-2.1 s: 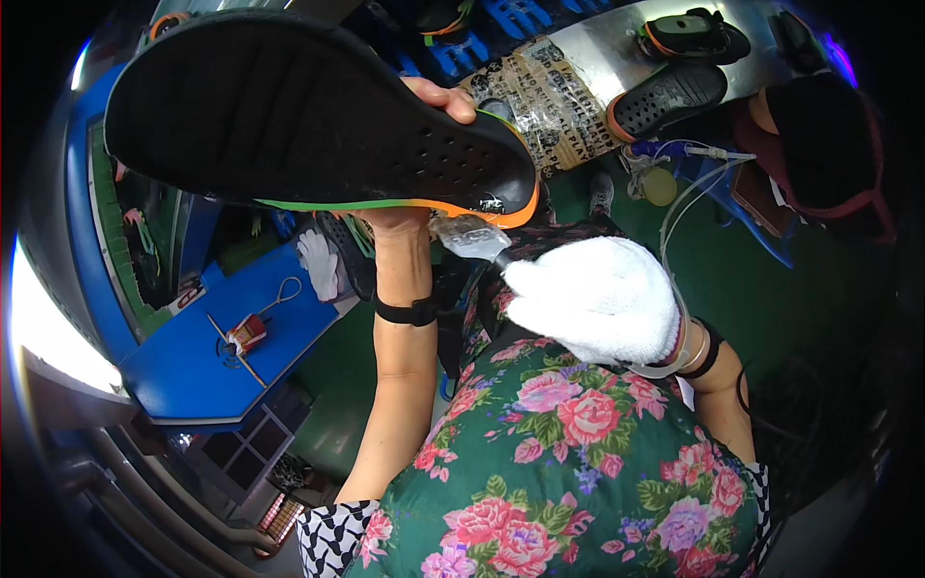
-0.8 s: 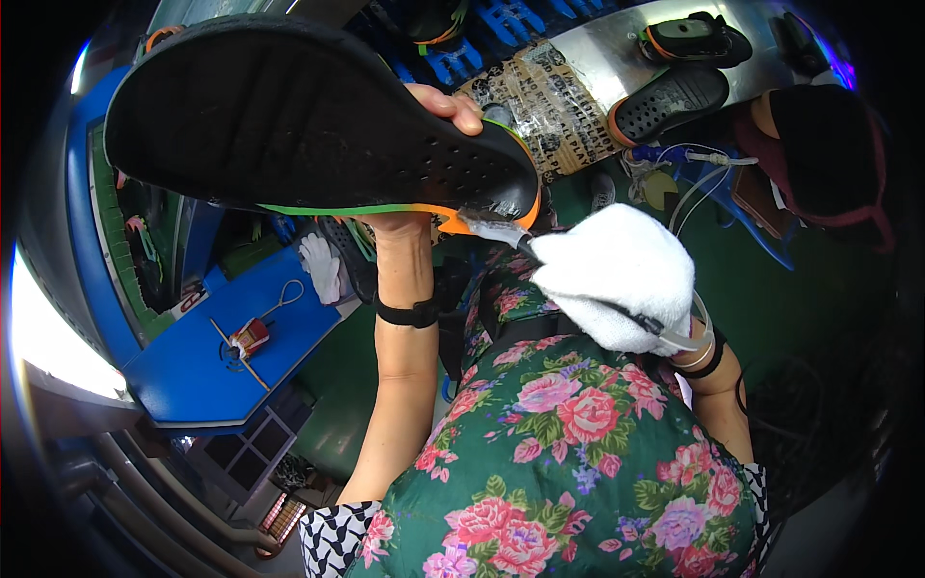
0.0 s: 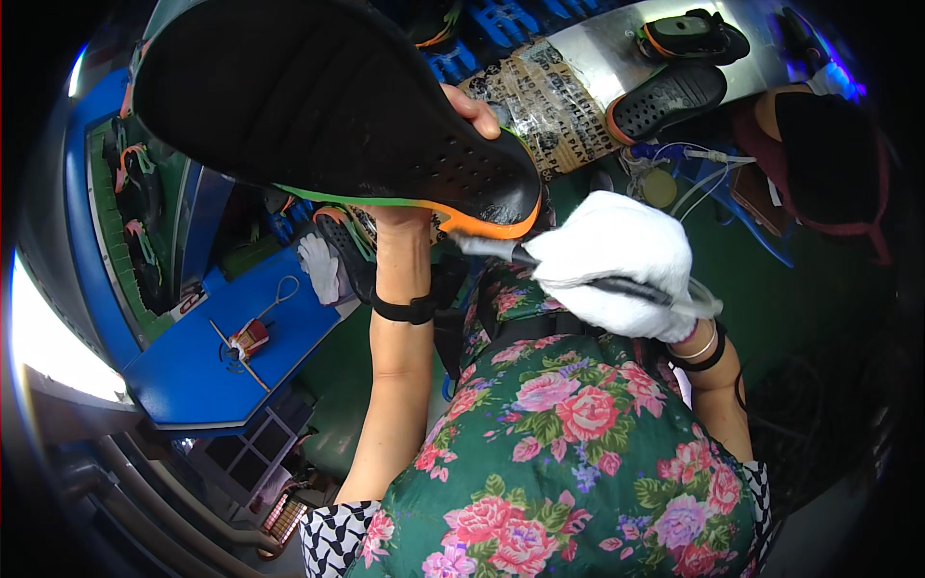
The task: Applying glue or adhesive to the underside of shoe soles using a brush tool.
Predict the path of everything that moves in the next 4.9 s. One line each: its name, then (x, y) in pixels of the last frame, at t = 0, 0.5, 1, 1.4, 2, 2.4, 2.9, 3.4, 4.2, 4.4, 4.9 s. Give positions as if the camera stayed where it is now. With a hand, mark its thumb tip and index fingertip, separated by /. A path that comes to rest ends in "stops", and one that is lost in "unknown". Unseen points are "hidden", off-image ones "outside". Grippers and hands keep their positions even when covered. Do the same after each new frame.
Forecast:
black shoe sole with orange and green trim: (340, 116) (414, 102) (498, 103) (531, 124) (522, 149) (495, 148) (452, 148) (480, 138) (495, 108) (484, 74) (423, 118)
glue brush with feed tube: (520, 253) (523, 234) (515, 239) (507, 275) (556, 137) (523, 176) (460, 161) (455, 114) (522, 128) (493, 167) (456, 194)
left hand: (293, 180)/(450, 101) (316, 148)/(478, 111) (379, 81)/(512, 69) (454, 65)/(532, 84) (480, 123)/(545, 122) (448, 160)/(499, 132) (387, 182)/(489, 116) (428, 170)/(508, 133) (440, 135)/(507, 100) (440, 116)/(503, 86) (375, 173)/(474, 79)
right hand: (557, 286)/(550, 270) (560, 272)/(548, 262) (545, 277)/(525, 270) (547, 296)/(530, 287) (588, 154)/(582, 134) (559, 203)/(546, 189) (506, 204)/(491, 196) (498, 170)/(478, 159) (549, 171)/(540, 166) (524, 188)/(518, 187) (500, 224)/(489, 212)

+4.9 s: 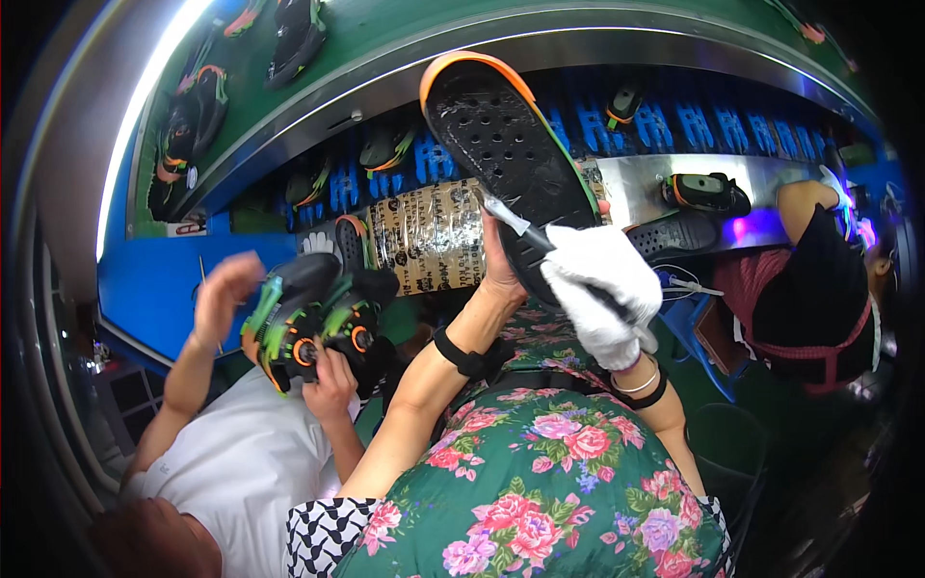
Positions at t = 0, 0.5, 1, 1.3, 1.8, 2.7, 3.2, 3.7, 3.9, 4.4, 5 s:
black shoe sole with orange and green trim: (517, 173) (503, 167) (503, 157) (513, 145) (538, 138) (581, 166) (604, 190) (600, 200) (599, 186) (576, 149) (572, 200)
glue brush with feed tube: (535, 237) (562, 217) (526, 281) (532, 276) (561, 280) (563, 267) (552, 302) (555, 283) (553, 273) (558, 259) (617, 215)
left hand: (467, 196)/(561, 164) (457, 168)/(553, 140) (453, 160)/(561, 142) (456, 154)/(552, 126) (470, 137)/(570, 123) (515, 134)/(573, 148) (539, 156)/(577, 168) (542, 160)/(580, 178) (537, 163)/(573, 174) (516, 133)/(579, 149) (525, 185)/(574, 192)
right hand: (554, 272)/(557, 258) (576, 267)/(572, 256) (548, 312)/(548, 298) (552, 311)/(546, 298) (579, 297)/(585, 289) (578, 313)/(577, 295) (575, 334)/(564, 324) (573, 321)/(558, 312) (573, 307)/(566, 296) (575, 284)/(576, 272) (613, 256)/(613, 245)

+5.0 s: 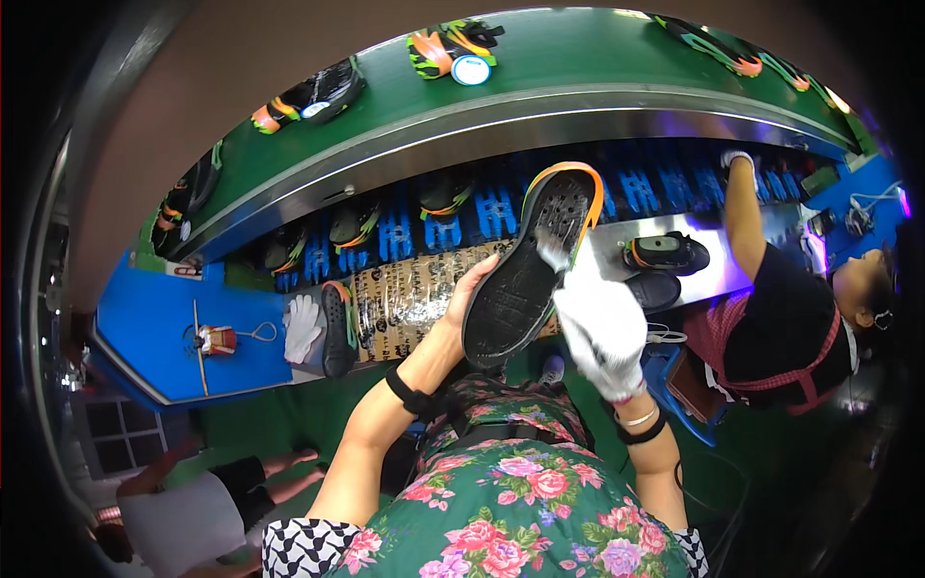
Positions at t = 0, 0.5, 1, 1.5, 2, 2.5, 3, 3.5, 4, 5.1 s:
black shoe sole with orange and green trim: (532, 267) (524, 241) (519, 259) (342, 184) hidden hidden hidden hidden hidden (367, 92)
glue brush with feed tube: (567, 275) (516, 363) (539, 326) (576, 313) (559, 317) (553, 311) (558, 316) (549, 318) (540, 318) (552, 315)
left hand: (492, 256)/(534, 260) (484, 230)/(537, 239) (485, 252)/(532, 254) (267, 203)/(383, 141) (355, 50)/(400, 34) (363, 131)/(379, 124) (292, 129)/(278, 122) (287, 134)/(271, 126) (288, 138)/(272, 131) (330, 130)/(305, 110)
right hand: (565, 310)/(563, 299) (534, 371)/(533, 356) (550, 338)/(552, 327) (596, 323)/(593, 306) (576, 325)/(576, 309) (568, 320)/(570, 304) (575, 321)/(575, 307) (565, 326)/(565, 312) (556, 325)/(557, 311) (570, 324)/(571, 311)

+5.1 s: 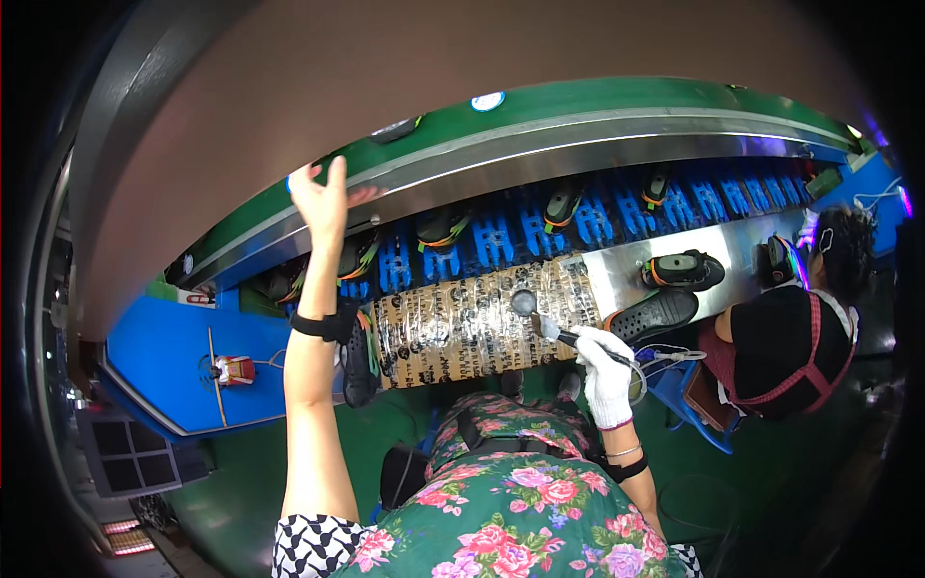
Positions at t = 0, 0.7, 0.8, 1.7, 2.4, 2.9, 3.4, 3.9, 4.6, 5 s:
glue brush with feed tube: (567, 337) (606, 340) (604, 339) (592, 338) (568, 331) (566, 324) stops
multicolored sneaker with round tag: hidden (486, 74) (482, 74) (485, 85) (509, 200) (480, 206) (456, 217) (436, 241) stops
left hand: (342, 159)/(316, 138) (495, 84)/(444, 31) (492, 84)/(442, 32) (485, 102)/(439, 60) (514, 303)/(439, 192) (495, 304)/(416, 201) (484, 319)/(403, 228) (466, 328)/(381, 245) (459, 339)/(376, 256) (457, 342)/(378, 260)
right hand: (584, 345)/(584, 332) (619, 350)/(620, 337) (618, 349)/(619, 336) (607, 345)/(605, 331) (584, 336)/(583, 324) (580, 330)/(580, 317) stops

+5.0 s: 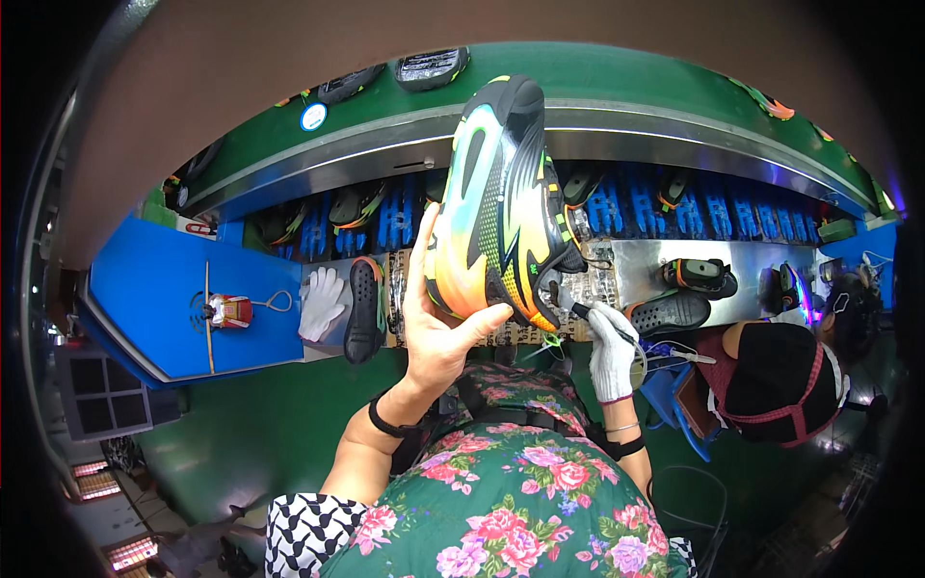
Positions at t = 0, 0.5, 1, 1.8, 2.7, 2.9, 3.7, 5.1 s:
multicolored sneaker with round tag: (499, 202) (513, 208) (500, 207) (499, 190) (527, 65) (523, 64) (504, 60) (486, 52)
left hand: (511, 312)/(430, 210) (494, 322)/(454, 235) (513, 314)/(432, 214) (514, 291)/(433, 192) (528, 48)/(464, 21) (526, 44)/(456, 21) (482, 54)/(453, 13) (544, 85)/(541, 51)

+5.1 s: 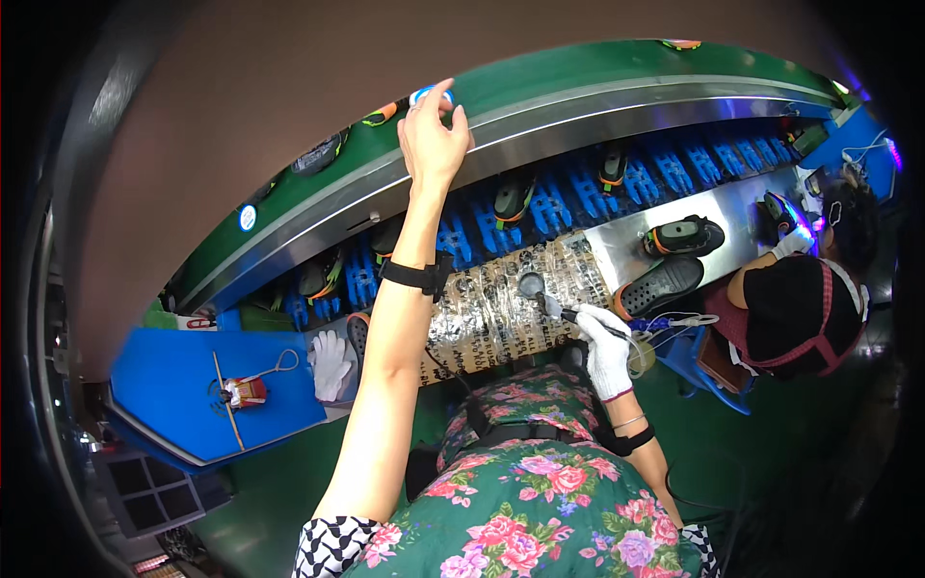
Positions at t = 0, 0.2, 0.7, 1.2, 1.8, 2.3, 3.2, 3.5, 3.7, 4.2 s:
glue brush with feed tube: (568, 314) (573, 309) (577, 298) (590, 288) (595, 288) (565, 303) (557, 307) stops
multicolored sneaker with round tag: (390, 110) (390, 110) (390, 110) (390, 110) (390, 110) hidden hidden (404, 158) (418, 158) (403, 157)
black shoe sole with orange and green trim: (679, 45) (679, 45) (679, 45) (679, 45) (677, 38) (577, 84) stops
left hand: (459, 109)/(445, 77) (457, 108)/(442, 76) (590, 98)/(582, 51) (678, 76)/(667, 31) (661, 46)/(651, 34) (509, 97)/(494, 64) (393, 128)/(361, 112) (411, 172)/(359, 128) (424, 199)/(374, 137) (407, 190)/(360, 133)
right hand: (585, 320)/(583, 309) (590, 314)/(590, 302) (592, 301)/(591, 290) (600, 291)/(599, 284) (607, 290)/(606, 280) (579, 303)/(577, 295) (570, 309)/(569, 299) stops

